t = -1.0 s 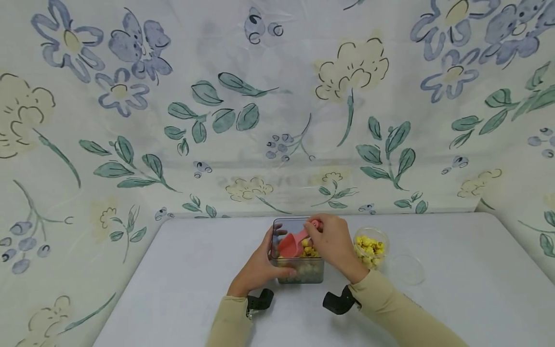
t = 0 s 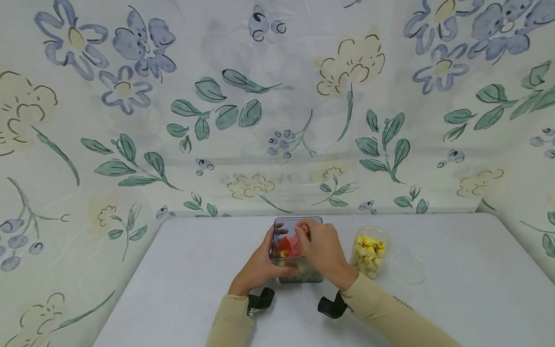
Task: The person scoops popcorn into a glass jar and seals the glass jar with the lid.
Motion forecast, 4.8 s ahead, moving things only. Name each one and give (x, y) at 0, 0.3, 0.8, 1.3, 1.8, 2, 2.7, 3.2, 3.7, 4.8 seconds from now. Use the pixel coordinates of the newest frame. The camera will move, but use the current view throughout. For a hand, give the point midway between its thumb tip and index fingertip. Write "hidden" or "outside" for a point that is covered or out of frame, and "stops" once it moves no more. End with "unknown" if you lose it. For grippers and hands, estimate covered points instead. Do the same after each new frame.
pink plastic scoop: (290, 245) (290, 246) (295, 241) (297, 235) (298, 234) (299, 235) (299, 236) (302, 233) (315, 228) (352, 222)
right hand: (281, 229) (283, 229) (296, 220) (305, 217) (307, 218) (311, 219) (311, 221) (318, 222) (333, 222) (373, 215)

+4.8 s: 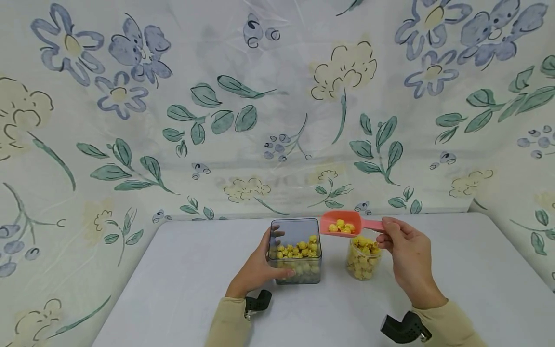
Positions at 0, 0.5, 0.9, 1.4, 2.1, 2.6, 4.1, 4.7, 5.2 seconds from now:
pink plastic scoop: (348, 224) (362, 227) (371, 230) (384, 234) (391, 235) (392, 236) (404, 229) (402, 226) (390, 226)
right hand: (368, 217) (382, 219) (392, 224) (404, 226) (411, 225) (411, 221) (418, 213) (420, 212) (407, 214)

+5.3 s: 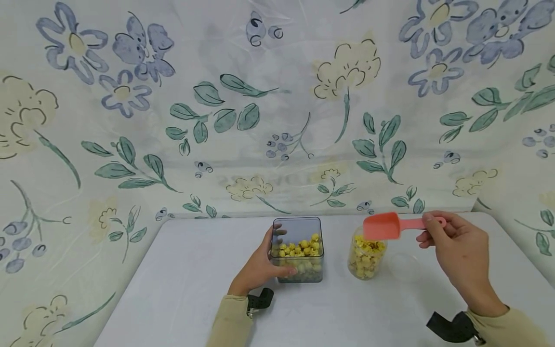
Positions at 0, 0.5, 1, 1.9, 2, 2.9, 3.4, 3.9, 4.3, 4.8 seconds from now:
pink plastic scoop: (389, 226) (371, 224) (353, 225) (327, 228) (324, 229) (308, 237) (302, 240) (299, 242) (298, 242) (295, 243)
right hand: (407, 214) (388, 212) (369, 213) (340, 217) (337, 217) (315, 224) (305, 226) (296, 229) (292, 232) (289, 235)

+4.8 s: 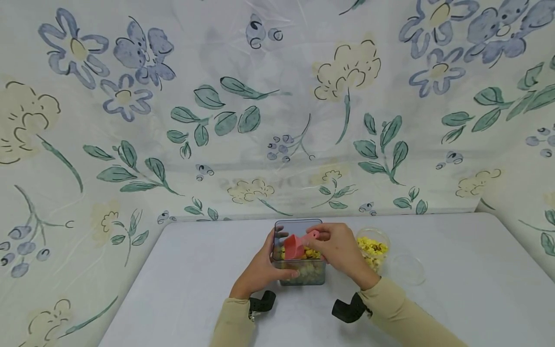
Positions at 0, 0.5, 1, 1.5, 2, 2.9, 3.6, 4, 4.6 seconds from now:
left hand: (276, 245) (276, 244) (277, 244) (277, 245) (277, 245) (267, 240) (262, 230) (284, 230) (338, 245)
right hand: (291, 237) (287, 239) (288, 238) (294, 240) (297, 238) (315, 224) (360, 221) (373, 231) (382, 245)

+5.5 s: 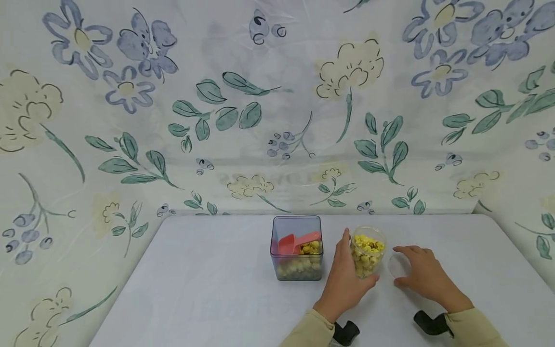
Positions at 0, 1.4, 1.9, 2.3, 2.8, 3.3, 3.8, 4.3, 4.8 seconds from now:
clear round jar lid: (405, 266) (409, 234) (401, 229) (393, 228) (384, 230) (375, 234) (370, 237) stops
right hand: (378, 264) (386, 225) (383, 221) (375, 220) (361, 228) (355, 236) (354, 243) (353, 245) (349, 234)

